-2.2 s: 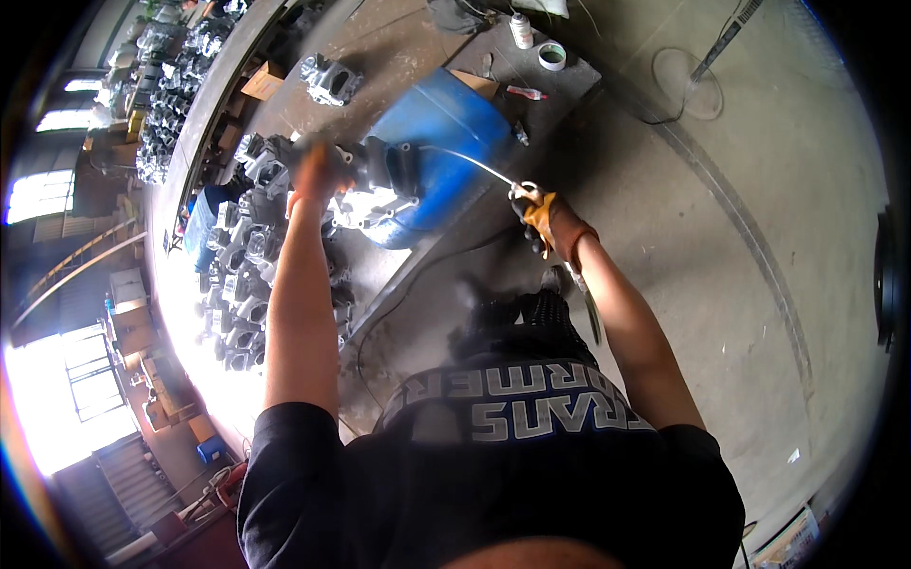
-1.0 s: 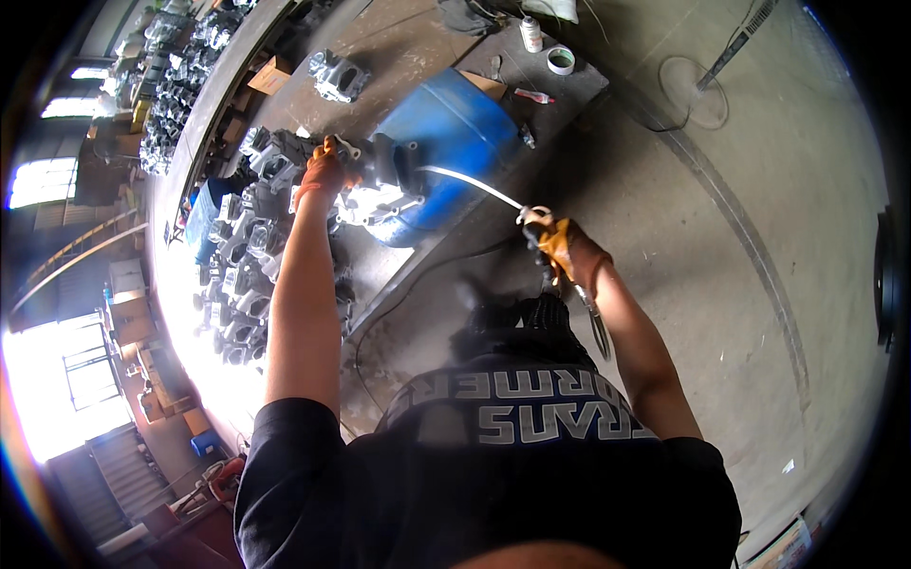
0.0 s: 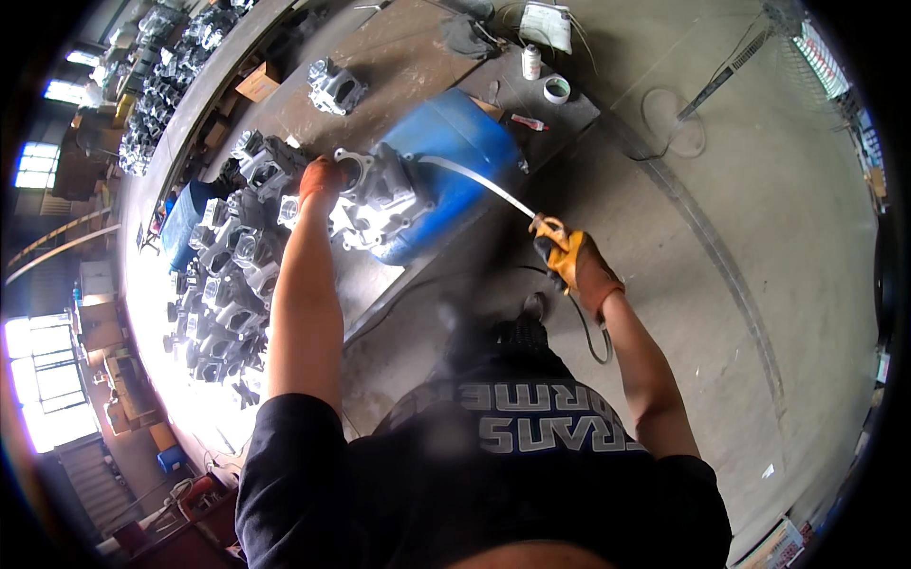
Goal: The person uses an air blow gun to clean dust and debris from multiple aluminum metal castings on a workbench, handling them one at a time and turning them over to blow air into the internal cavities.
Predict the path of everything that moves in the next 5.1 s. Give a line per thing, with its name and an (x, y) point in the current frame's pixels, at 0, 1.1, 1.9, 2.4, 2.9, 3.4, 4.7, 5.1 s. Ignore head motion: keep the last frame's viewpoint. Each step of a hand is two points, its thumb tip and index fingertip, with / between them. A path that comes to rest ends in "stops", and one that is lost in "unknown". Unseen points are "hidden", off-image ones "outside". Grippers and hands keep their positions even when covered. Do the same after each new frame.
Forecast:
air blow gun with long nozzle: (545, 226) (505, 175) (498, 193) (488, 190) (505, 176) (486, 194) (545, 226) (541, 224)
left hand: (343, 167)/(334, 167) (351, 201)/(332, 150) (348, 202)/(328, 152) (348, 204)/(329, 151) (348, 203)/(327, 156) (345, 201)/(323, 156) (372, 178)/(344, 151) (339, 160)/(318, 169)
right hand: (555, 235)/(541, 242) (492, 181)/(495, 203) (493, 206)/(488, 209) (480, 208)/(484, 225) (488, 192)/(488, 208) (478, 206)/(484, 223) (544, 235)/(540, 242) (541, 235)/(534, 229)

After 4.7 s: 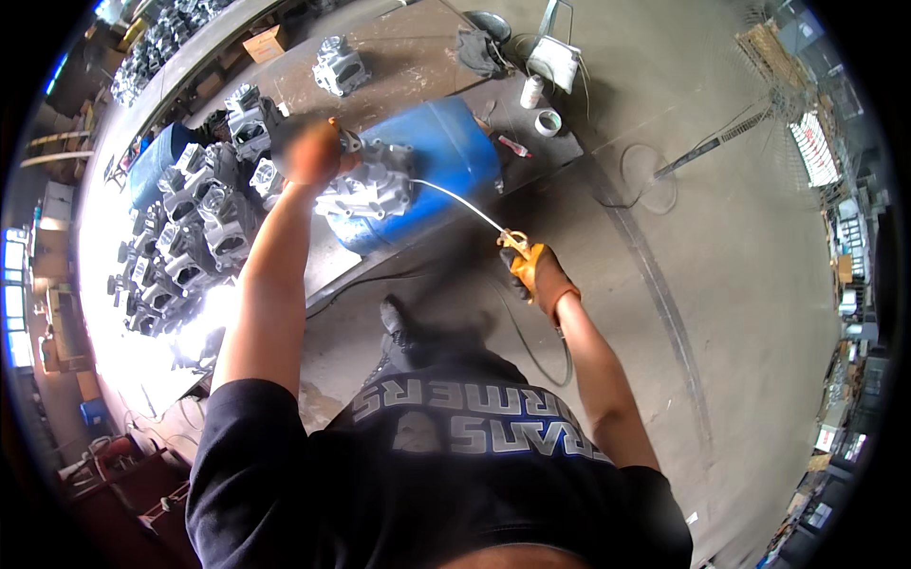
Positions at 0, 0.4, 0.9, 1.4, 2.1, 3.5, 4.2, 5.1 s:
air blow gun with long nozzle: (514, 242) (511, 239) (510, 232) (526, 207) (541, 215) (522, 198) (511, 254) (636, 300)
aluminum housing casting: (370, 179) (362, 173) (360, 167) (346, 135) (363, 134) (356, 132) (349, 130) (335, 124)
left hand: (358, 160)/(338, 127) (330, 135)/(307, 139) (327, 175)/(340, 169) (370, 119)/(354, 123) (391, 130)/(367, 130) (365, 114)/(355, 115) (354, 120)/(340, 117) (314, 125)/(311, 120)
right hand: (511, 250)/(506, 256) (509, 248)/(503, 242) (515, 255)/(525, 234) (520, 206)/(515, 219) (533, 222)/(534, 240) (514, 207)/(510, 223) (510, 271)/(508, 259) (652, 312)/(645, 306)

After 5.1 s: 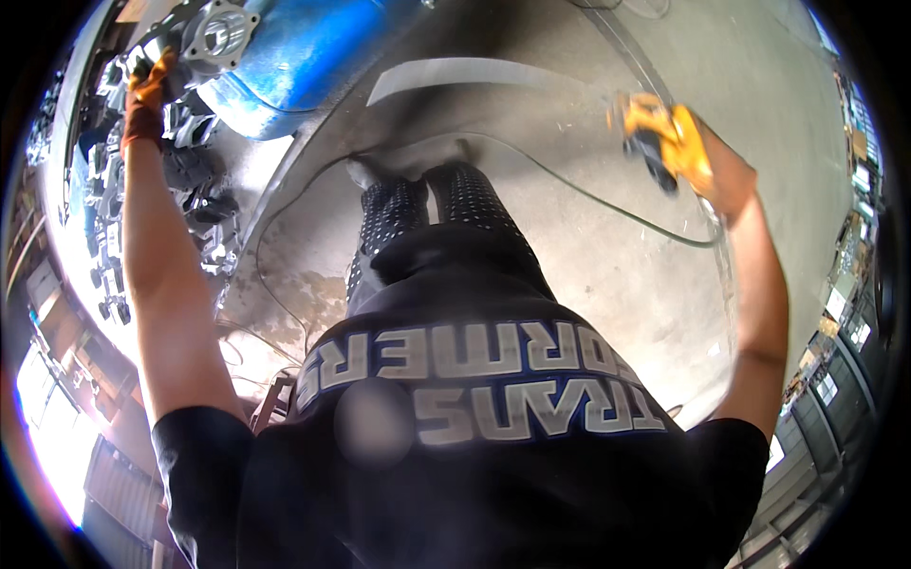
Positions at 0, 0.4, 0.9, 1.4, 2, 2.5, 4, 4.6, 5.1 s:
air blow gun with long nozzle: (635, 114) (709, 190) (419, 31) (378, 33) (369, 27) (388, 20) (381, 1) outside (384, 1)
aluminum housing casting: (192, 38) (179, 54) (181, 61) (162, 72) (179, 60) (181, 65) (173, 84) (174, 90) (177, 77)
left hand: (167, 58)/(167, 53) (154, 69)/(155, 66) (161, 72)/(163, 68) (160, 65)/(163, 66) (169, 60)/(166, 67) (177, 65)/(160, 75) (162, 94)/(161, 102) (176, 95)/(176, 90) (180, 78)/(184, 75)
right hand: (661, 133)/(648, 121) (743, 195)/(704, 176) (414, 57)/(403, 44) (376, 62)/(373, 36) (380, 49)/(372, 28) (389, 52)/(376, 36) (385, 28)/(366, 10) (371, 24)/(353, 3) (377, 35)/(373, 15)

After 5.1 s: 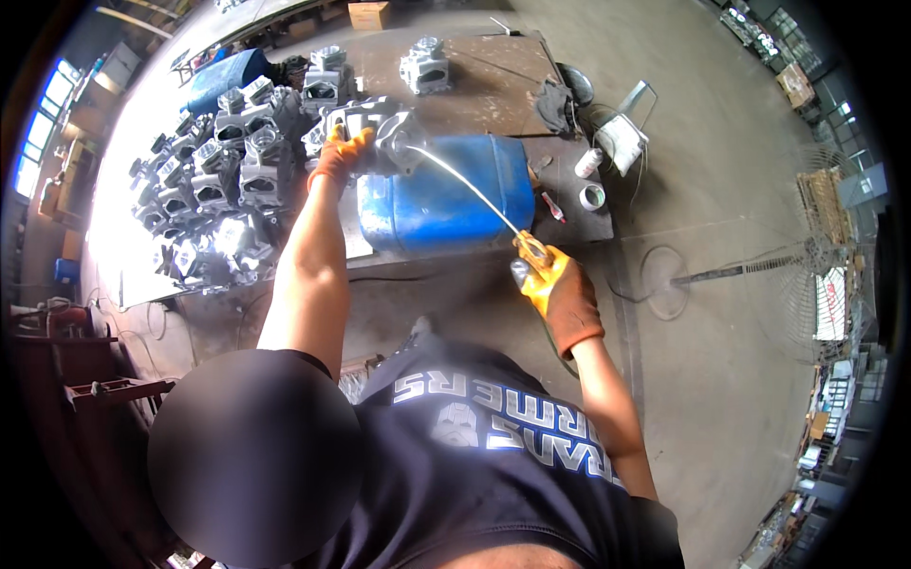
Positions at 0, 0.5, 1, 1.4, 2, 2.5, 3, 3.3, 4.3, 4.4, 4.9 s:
air blow gun with long nozzle: (530, 248) (508, 262) (519, 225) (534, 287) (566, 292) (578, 287) (503, 234) (477, 214) (532, 236) (509, 233) (533, 235)
aluminum housing casting: (370, 135) (364, 135) (378, 134) (413, 136) (432, 157) (445, 158) (438, 160) (453, 163) (443, 159) (431, 162) (434, 162)
left hand: (372, 139)/(372, 139) (360, 137)/(357, 130) (373, 142)/(358, 128) (423, 147)/(415, 123) (421, 175)/(424, 167) (430, 151)/(427, 145) (410, 151)/(399, 152) (414, 149)/(404, 157) (412, 146)/(397, 150) (395, 151)/(379, 155) (402, 155)/(392, 157)
right hand: (514, 265)/(517, 249) (502, 278)/(515, 267) (516, 249)/(531, 237) (526, 302)/(524, 283) (552, 300)/(541, 300) (566, 291)/(559, 294) (488, 245)/(492, 238) (470, 228)/(473, 220) (514, 235)/(513, 233) (496, 237)/(489, 236) (523, 246)/(518, 257)

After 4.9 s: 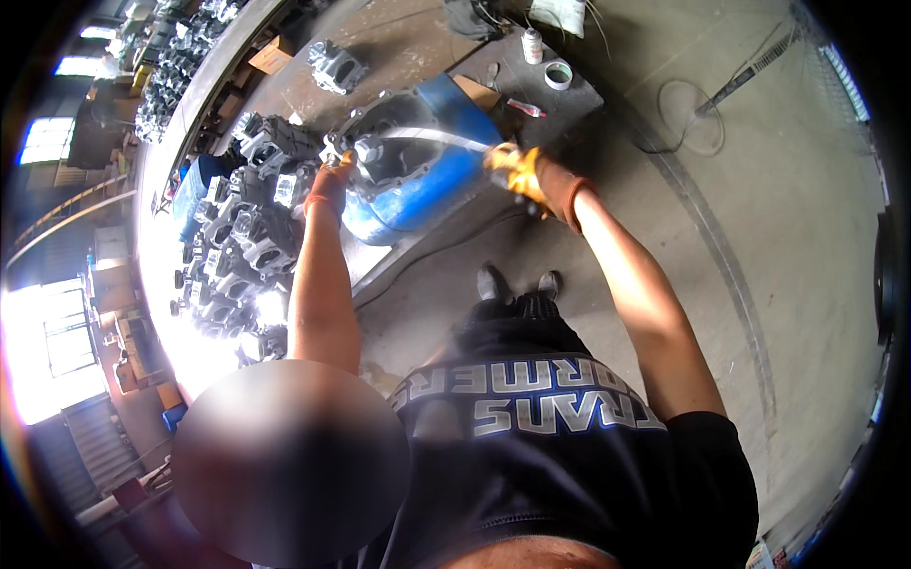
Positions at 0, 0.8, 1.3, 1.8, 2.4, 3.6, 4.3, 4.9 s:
air blow gun with long nozzle: (501, 156) (521, 136) (516, 199) (456, 159) (458, 200) (467, 155) (492, 191) (532, 182)
right hand: (494, 174)/(502, 184) (506, 149)/(511, 156) (520, 222)/(512, 210) (450, 173)/(447, 160) (458, 213)/(465, 203) (466, 171)/(471, 160) (486, 208)/(488, 193) (523, 197)/(523, 188)

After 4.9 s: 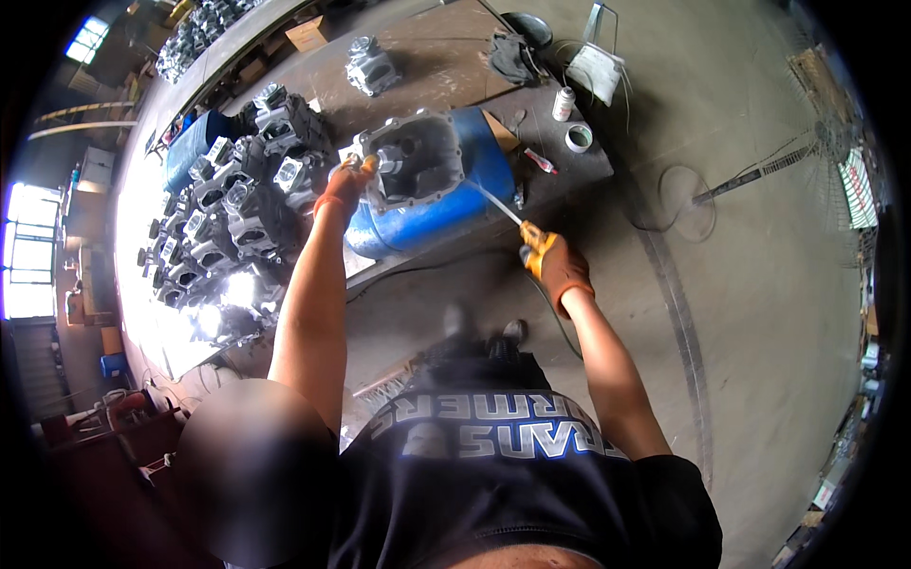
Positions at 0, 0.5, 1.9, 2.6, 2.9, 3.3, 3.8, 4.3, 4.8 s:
air blow gun with long nozzle: (531, 235) (532, 237) (548, 261) (534, 207) (514, 171) (579, 176) (515, 226) (446, 115) (472, 75)
aluminum housing casting: (408, 159) (406, 159) (373, 120) (374, 168) (370, 171) (369, 155) (359, 45) (367, 47) (356, 54)
left hand: (370, 166)/(367, 164) (372, 166)/(368, 163) (392, 152)/(382, 150) (380, 219)/(383, 211) (330, 175)/(314, 159) (359, 141)/(353, 136) (352, 35)/(346, 36) (354, 26)/(348, 24) (331, 42)/(326, 39)
right hand: (519, 247)/(520, 237) (538, 236)/(531, 246) (535, 288)/(538, 270) (553, 224)/(552, 211) (517, 196)/(504, 189) (568, 191)/(567, 191) (511, 236)/(509, 230) (438, 119)/(451, 114) (459, 77)/(464, 80)

